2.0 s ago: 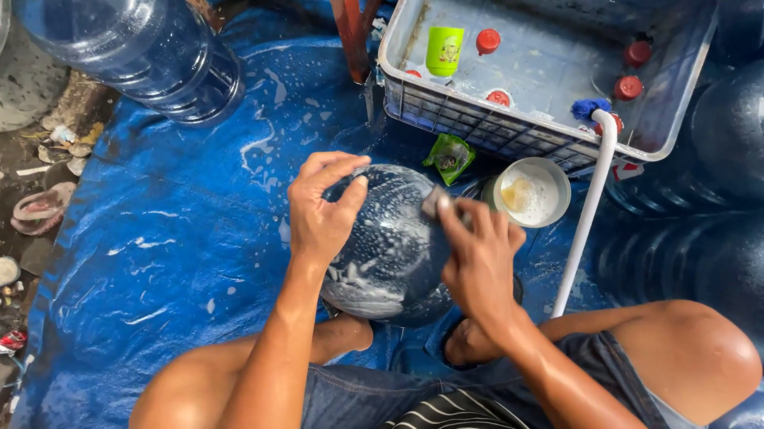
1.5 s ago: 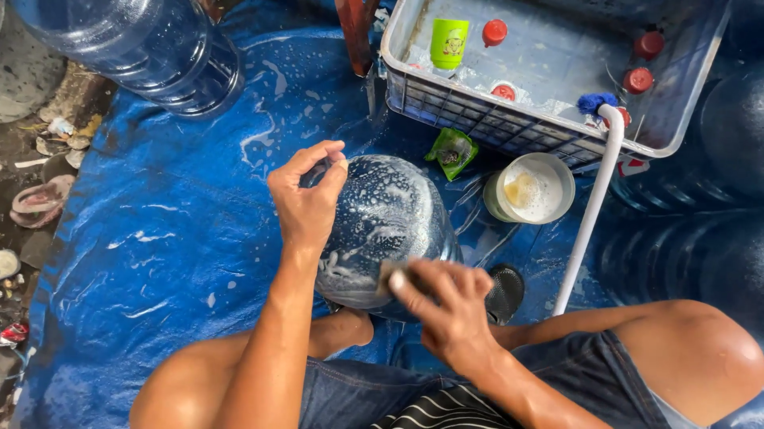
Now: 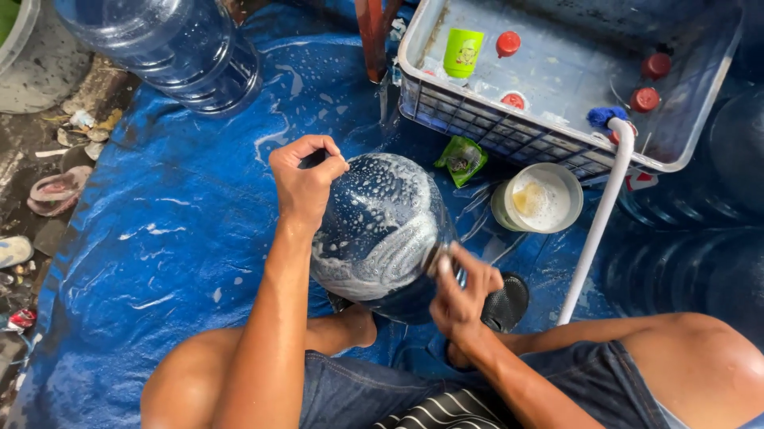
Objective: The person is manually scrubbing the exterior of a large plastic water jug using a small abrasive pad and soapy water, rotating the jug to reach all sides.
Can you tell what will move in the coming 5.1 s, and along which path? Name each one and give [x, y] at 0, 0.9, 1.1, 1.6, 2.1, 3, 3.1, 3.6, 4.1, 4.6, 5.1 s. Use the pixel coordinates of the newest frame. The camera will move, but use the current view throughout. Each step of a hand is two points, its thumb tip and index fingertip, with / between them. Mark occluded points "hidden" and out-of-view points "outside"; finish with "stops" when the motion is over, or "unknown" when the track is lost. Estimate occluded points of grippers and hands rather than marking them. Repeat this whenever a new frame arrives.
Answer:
large soapy blue water jug: [382, 234] [379, 234] [378, 232] [383, 233] [377, 235] [381, 246] [385, 256] [381, 246] [384, 249] [381, 248] [395, 267]
small gray-brown scrub pad: [437, 260] [417, 283] [382, 279] [360, 296] [388, 282] [387, 271] [426, 208] [399, 276] [437, 276] [444, 266] [437, 212]
left hand: [347, 163]/[342, 158] [339, 165]/[335, 158] [337, 165]/[331, 157] [337, 162]/[335, 158] [331, 171]/[325, 162] [345, 200]/[336, 185] [348, 202]/[339, 187] [336, 194]/[335, 182] [342, 194]/[331, 179] [337, 193]/[329, 180] [381, 220]/[377, 211]
right hand: [452, 279]/[437, 260] [415, 294]/[395, 291] [414, 294]/[396, 288] [366, 317]/[354, 310] [399, 294]/[377, 290] [430, 286]/[387, 269] [460, 238]/[429, 207] [428, 303]/[404, 281] [445, 284]/[425, 271] [454, 282]/[438, 268] [470, 250]/[439, 212]

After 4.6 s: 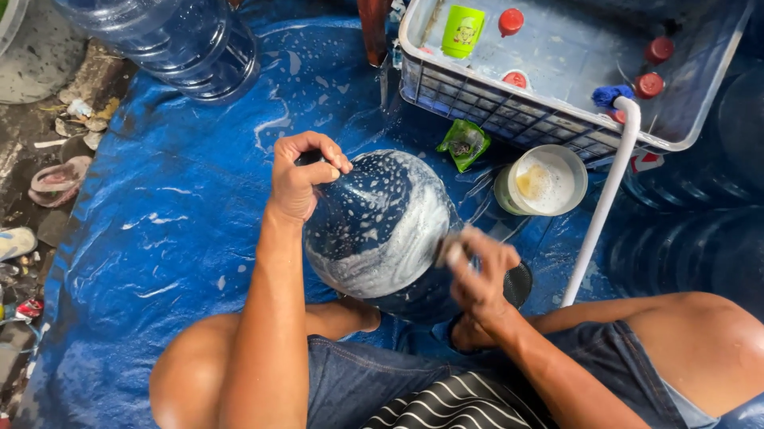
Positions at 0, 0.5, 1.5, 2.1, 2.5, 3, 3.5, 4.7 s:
large soapy blue water jug: [384, 231] [399, 249] [419, 262] [389, 230] [383, 231] [389, 232] [390, 232] [384, 231]
small gray-brown scrub pad: [448, 249] [440, 193] [429, 179] [414, 271] [421, 229] [451, 232] [434, 187] [433, 206]
left hand: [340, 176]/[331, 162] [384, 202]/[380, 192] [417, 188]/[421, 166] [336, 151]/[312, 148] [339, 161]/[316, 149] [345, 180]/[331, 156] [357, 186]/[348, 157] [344, 187]/[337, 155]
right hand: [458, 264]/[442, 251] [474, 231]/[442, 193] [451, 191]/[421, 177] [432, 285]/[419, 277] [442, 254]/[419, 235] [472, 254]/[449, 235] [469, 222]/[437, 192] [454, 235]/[438, 210]

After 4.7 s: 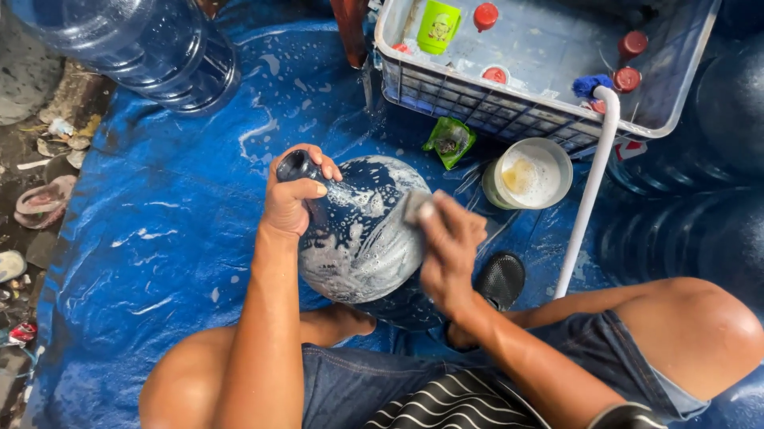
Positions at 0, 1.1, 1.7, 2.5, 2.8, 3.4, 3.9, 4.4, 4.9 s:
large soapy blue water jug: [370, 236] [385, 257] [383, 235] [378, 207] [382, 200] [368, 215] [372, 208] stops
small gray-brown scrub pad: [417, 209] [426, 192] [523, 171] [526, 172] [527, 163] [447, 190] [426, 184] [419, 172] [415, 164]
left hand: [327, 194]/[319, 163] [331, 226]/[338, 196] [318, 200]/[310, 170] [280, 164]/[257, 198] [316, 168]/[288, 165] [269, 182]/[253, 191] [287, 168]/[270, 173] [281, 169]/[256, 174] [284, 171]/[259, 175]
right hand: [440, 236]/[421, 213] [458, 223]/[430, 190] [526, 178]/[531, 177] [521, 180]/[522, 174] [522, 171]/[536, 164] [448, 207]/[450, 183] [422, 209]/[432, 177] [426, 187]/[428, 167] [424, 178]/[423, 158]

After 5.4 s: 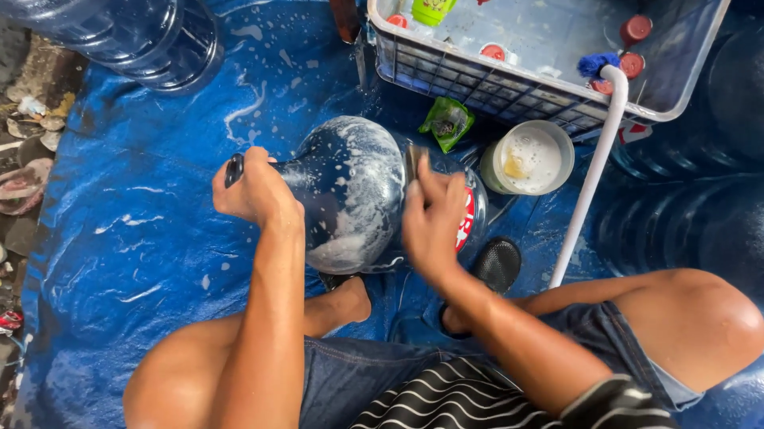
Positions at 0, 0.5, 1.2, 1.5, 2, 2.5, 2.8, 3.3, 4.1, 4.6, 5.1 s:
small gray-brown scrub pad: [415, 163] [418, 211] [464, 224] [425, 238] [463, 217] [471, 200] [452, 192] [475, 203] [457, 253] [437, 196] [432, 183]
left hand: [266, 154]/[246, 162] [254, 156]/[243, 162] [252, 160]/[236, 166] [261, 158]/[245, 165] [261, 159]/[242, 167] [273, 159]/[247, 161] [279, 160]/[250, 158] [283, 161]/[255, 158] [261, 159]/[244, 164] [277, 153]/[248, 153] [293, 166]/[267, 153]
right hand: [415, 187]/[422, 160] [421, 238]/[418, 218] [465, 245]/[463, 225] [435, 261]/[424, 239] [456, 236]/[468, 214] [463, 221]/[473, 198] [451, 217]/[453, 189] [471, 227]/[476, 201] [450, 265]/[466, 247] [433, 224]/[444, 194] [426, 211]/[434, 182]

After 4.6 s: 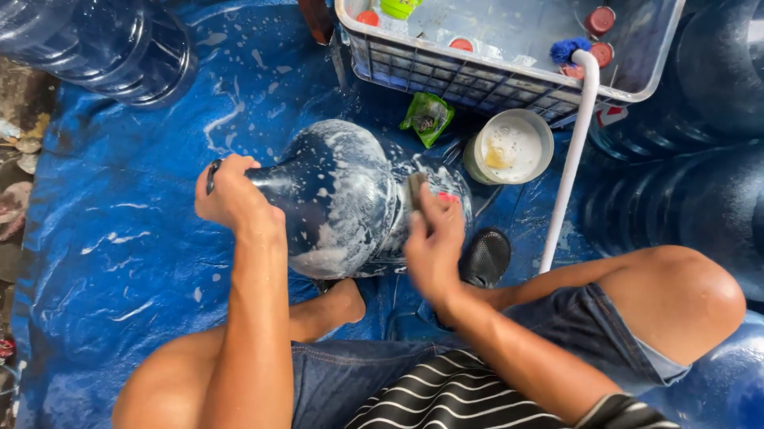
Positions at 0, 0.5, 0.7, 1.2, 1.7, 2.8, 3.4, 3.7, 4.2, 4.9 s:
small gray-brown scrub pad: [417, 191] [409, 178] [395, 135] [408, 170] [358, 236] [416, 155] [405, 208] [403, 214] [425, 189] [419, 201]
left hand: [252, 162]/[223, 165] [267, 173]/[240, 163] [277, 163]/[253, 152] [257, 150]/[229, 152] [244, 151]/[215, 156] [305, 178]/[274, 162] [277, 173]/[249, 152] [287, 160]/[258, 138] [307, 173]/[278, 157] [291, 174]/[261, 152]
right hand: [416, 219]/[423, 188] [406, 207]/[411, 177] [410, 143]/[401, 130] [417, 198]/[413, 170] [383, 255]/[359, 239] [429, 168]/[427, 152] [411, 236]/[413, 206] [408, 242]/[412, 212] [426, 212]/[436, 188] [428, 227]/[428, 199]

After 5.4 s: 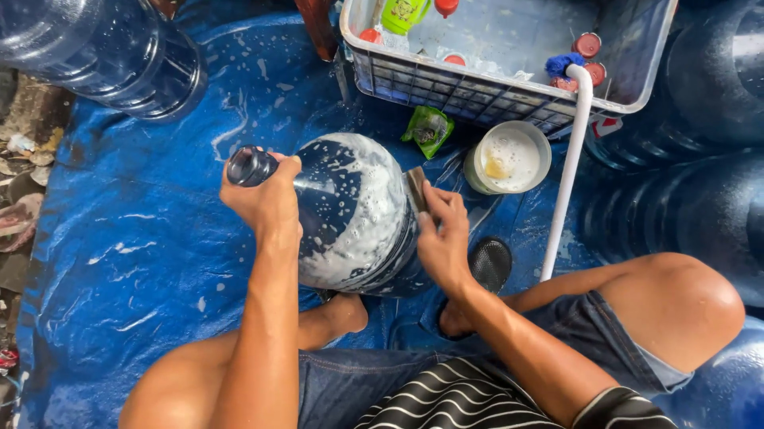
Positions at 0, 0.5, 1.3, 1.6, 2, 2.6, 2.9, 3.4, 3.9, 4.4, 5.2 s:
small gray-brown scrub pad: [415, 188] [408, 222] [415, 195] [416, 179] [417, 179] [401, 220] [507, 148] [444, 168] [419, 176] [418, 208] [424, 214]
left hand: [298, 156]/[265, 150] [294, 173]/[257, 160] [301, 179]/[268, 159] [311, 183]/[280, 160] [306, 187]/[276, 164] [288, 177]/[255, 158] [282, 187]/[249, 169] [282, 185]/[247, 166] [304, 185]/[271, 163] [281, 183]/[253, 165] [279, 173]/[250, 168]
right hand: [425, 215]/[426, 182] [412, 248]/[417, 218] [423, 224]/[426, 189] [426, 209]/[425, 172] [430, 204]/[424, 172] [423, 242]/[405, 219] [508, 170]/[511, 155] [445, 186]/[442, 159] [434, 194]/[428, 169] [429, 230]/[422, 206] [417, 235]/[426, 211]

